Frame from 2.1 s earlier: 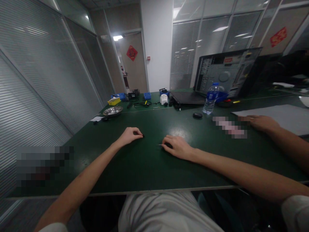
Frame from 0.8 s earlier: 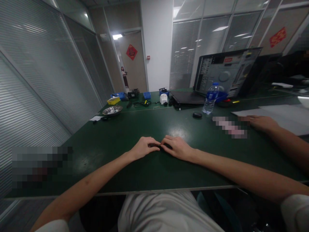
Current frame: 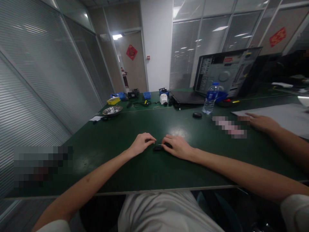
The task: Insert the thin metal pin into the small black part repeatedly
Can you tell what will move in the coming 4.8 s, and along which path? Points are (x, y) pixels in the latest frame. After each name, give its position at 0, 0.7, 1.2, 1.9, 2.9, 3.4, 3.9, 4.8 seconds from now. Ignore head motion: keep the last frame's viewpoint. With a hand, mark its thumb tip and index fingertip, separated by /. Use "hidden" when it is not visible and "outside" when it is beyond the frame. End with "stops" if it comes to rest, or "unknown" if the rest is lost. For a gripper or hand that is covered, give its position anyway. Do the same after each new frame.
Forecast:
small black part: (158, 148) (158, 148) (156, 146) (154, 145) (118, 128) (117, 127) (116, 127) (157, 146)
left hand: (155, 142)/(157, 142) (155, 142)/(156, 143) (157, 149)/(158, 146) (156, 148)/(156, 145) (119, 128)/(121, 127) (117, 127)/(118, 125) (117, 128)/(118, 127) (157, 148)/(158, 146)

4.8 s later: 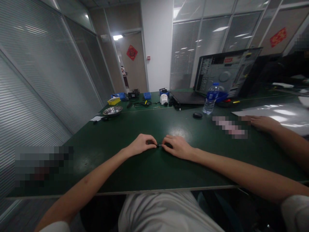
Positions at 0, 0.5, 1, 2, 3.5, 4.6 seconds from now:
small black part: (157, 146) (158, 146) (159, 146) (158, 146) (117, 126) (118, 126)
left hand: (157, 148)/(158, 146) (158, 148)/(159, 146) (160, 148)/(160, 146) (159, 149)/(162, 145) (117, 127)/(120, 126) (117, 128)/(120, 127)
right hand: (164, 147)/(164, 146) (164, 146)/(163, 145) (163, 147)/(162, 146) (163, 147)/(163, 146) (164, 147)/(163, 146) (230, 174)/(216, 167)

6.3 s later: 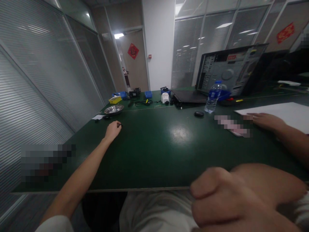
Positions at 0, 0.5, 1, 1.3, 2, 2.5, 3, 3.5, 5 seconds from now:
small black part: (119, 125) (159, 146) (160, 147) (161, 147) (162, 147) (160, 147) (159, 147) (160, 145) (110, 126)
left hand: (122, 126)/(122, 125) (160, 148)/(161, 145) (162, 149)/(163, 148) (162, 149)/(163, 147) (162, 149)/(163, 147) (160, 144)/(160, 142) (158, 147)/(163, 142) (161, 146)/(162, 144) (110, 126)/(112, 124)

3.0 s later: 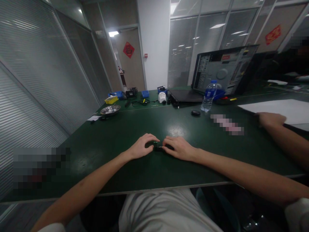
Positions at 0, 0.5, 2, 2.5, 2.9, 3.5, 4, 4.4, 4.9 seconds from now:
small black part: (157, 148) (158, 146) (106, 127) (106, 127) (106, 128) (108, 132) (106, 134) (106, 134) (109, 133)
left hand: (156, 148)/(161, 143) (159, 147)/(160, 145) (106, 128)/(109, 126) (107, 127)/(108, 126) (107, 128)/(107, 127) (112, 130)/(111, 130) (113, 131)/(111, 131) (113, 129)/(111, 131) (110, 134)/(111, 131)

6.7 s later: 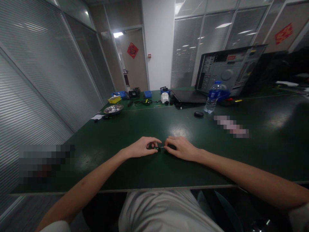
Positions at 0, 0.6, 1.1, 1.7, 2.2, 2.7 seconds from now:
left hand: (158, 152)/(162, 145) (160, 151)/(161, 148) (160, 149)/(161, 146) (162, 151)/(163, 149) (159, 145)/(160, 143) (157, 145)/(160, 143)

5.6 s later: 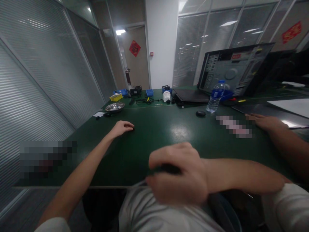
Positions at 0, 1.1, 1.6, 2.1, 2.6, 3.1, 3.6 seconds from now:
thin metal pin with black handle: (167, 169) (172, 146) stops
small black part: (132, 129) (161, 147) (162, 147) (159, 148) (157, 144) (129, 126) (122, 124)
left hand: (133, 130)/(134, 127) (161, 149)/(162, 147) (161, 148)/(163, 146) (158, 143)/(159, 141) (158, 147)/(159, 144) (129, 127)/(131, 125) (123, 124)/(124, 123)
right hand: (153, 174)/(148, 169) (168, 148)/(168, 148) stops

